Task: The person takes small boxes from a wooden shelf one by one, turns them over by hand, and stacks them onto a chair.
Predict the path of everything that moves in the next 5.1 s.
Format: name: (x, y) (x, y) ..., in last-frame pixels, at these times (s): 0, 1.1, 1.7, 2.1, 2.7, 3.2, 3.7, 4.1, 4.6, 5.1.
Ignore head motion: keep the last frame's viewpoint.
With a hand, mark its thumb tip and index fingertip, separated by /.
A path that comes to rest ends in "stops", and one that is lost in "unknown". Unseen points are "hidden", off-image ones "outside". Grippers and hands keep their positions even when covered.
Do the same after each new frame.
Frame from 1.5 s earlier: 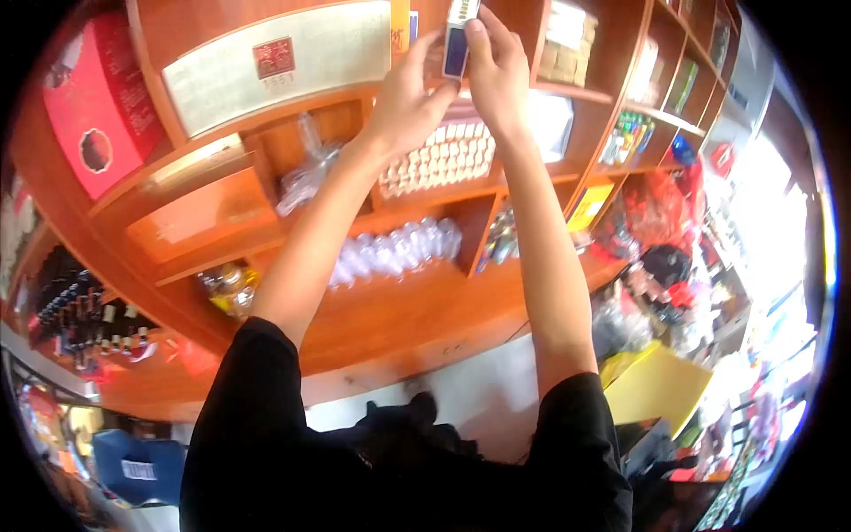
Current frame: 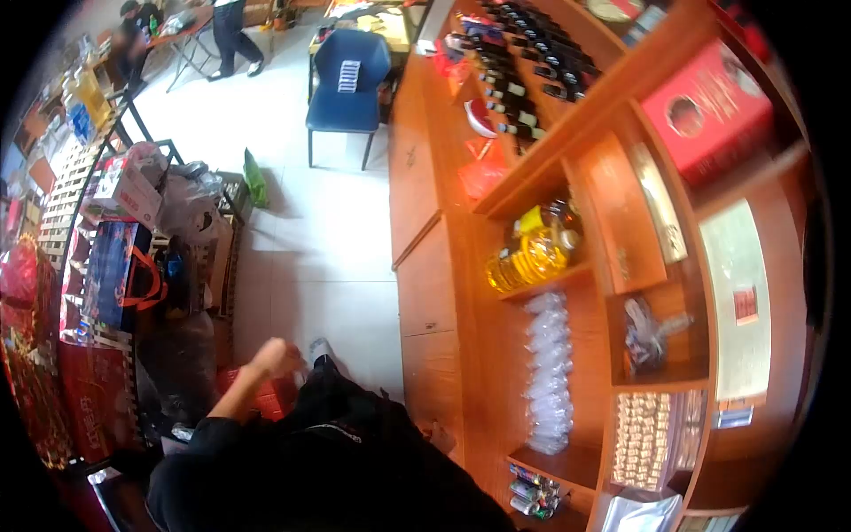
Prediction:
small white and blue box: (351, 64) (351, 64) (351, 64) (351, 64) (351, 64) (349, 59) (335, 18) outside outside outside
left hand: (303, 364)/(300, 358) (304, 125)/(305, 127) (293, 99)/(292, 99) outside (338, 63)/(337, 61) (346, 60)/(339, 65) (333, 16)/(334, 20) outside outside outside
right hand: (438, 419)/(436, 422) (386, 178)/(383, 178) (387, 127)/(383, 129) (373, 88)/(371, 88) (359, 65)/(364, 68) (353, 58)/(352, 59) (338, 20)/(340, 19) outside outside outside

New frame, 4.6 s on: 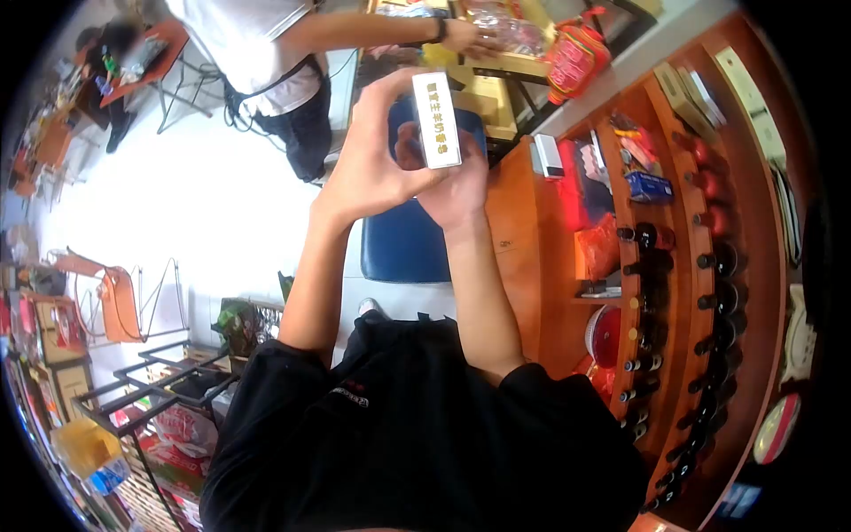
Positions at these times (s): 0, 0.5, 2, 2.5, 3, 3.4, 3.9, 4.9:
small white and blue box: (436, 120) (581, 217) outside hidden hidden hidden outside outside
left hand: (447, 171)/(418, 75) (588, 248)/(617, 193) outside unknown
right hand: (461, 128)/(425, 106) (586, 219)/(577, 191) outside unknown

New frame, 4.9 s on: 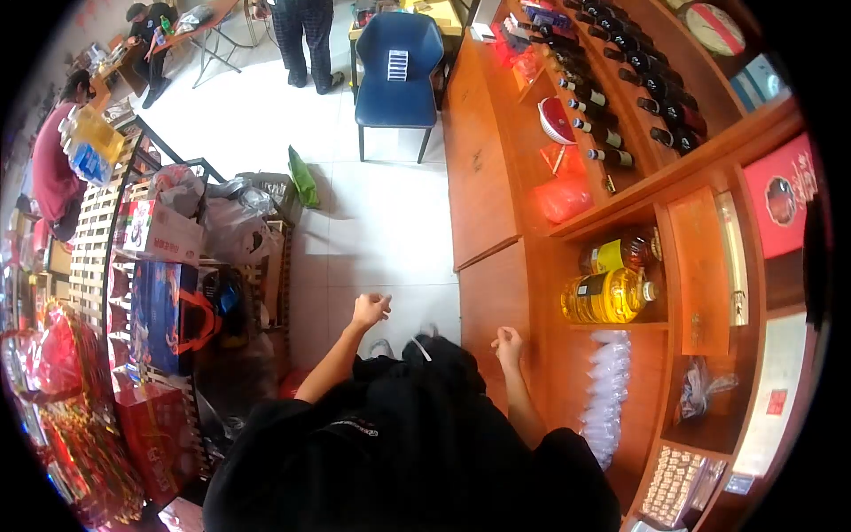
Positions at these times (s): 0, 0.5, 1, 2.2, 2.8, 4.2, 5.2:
small white and blue box: (399, 55) (399, 55) (399, 55) (399, 55) (396, 51) (498, 43) hidden
left hand: (386, 299)/(384, 309) (323, 330)/(324, 337) (370, 163)/(371, 168) (370, 77)/(367, 80) (395, 57)/(391, 50) (477, 49)/(498, 36) (707, 511)/(721, 511)
right hand: (500, 333)/(497, 336) (486, 299)/(486, 303) (469, 203)/(462, 211) (417, 78)/(419, 77) (399, 54)/(404, 54) (481, 43)/(517, 47) unknown

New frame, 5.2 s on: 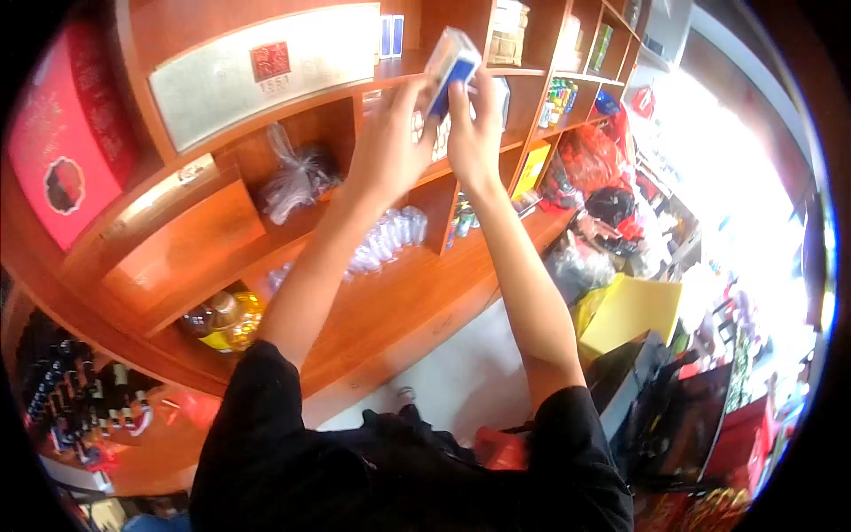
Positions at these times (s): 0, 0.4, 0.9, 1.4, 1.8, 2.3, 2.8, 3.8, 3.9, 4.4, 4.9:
small white and blue box: (451, 73) (426, 30) (409, 30) (410, 35) (410, 35) hidden hidden hidden hidden hidden hidden
left hand: (435, 118)/(432, 87) (428, 52)/(423, 39) (413, 58)/(408, 32) (437, 102)/(438, 92) (437, 457)/(437, 457) (416, 531)/(423, 529) (446, 530)/(446, 526) outside outside outside outside
right hand: (456, 91)/(469, 65) (431, 30)/(431, 22) (400, 37)/(399, 24) (467, 85)/(461, 70) (433, 384)/(434, 382) (372, 422)/(378, 421) (326, 441)/(326, 440) (214, 507)/(218, 508) (202, 516)/(206, 516) (186, 530)/(188, 531) outside

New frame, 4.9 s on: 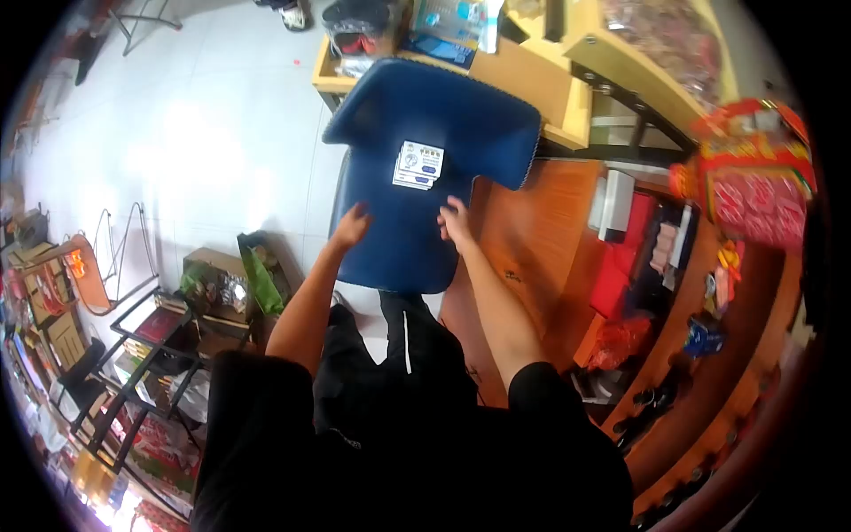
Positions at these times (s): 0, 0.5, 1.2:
small white and blue box: (422, 160) (417, 166) (257, 516)
left hand: (369, 218)/(366, 208) (398, 186)/(396, 157) (264, 525)/(220, 521)
right hand: (442, 210)/(447, 200) (419, 201)/(433, 185) outside/(310, 517)

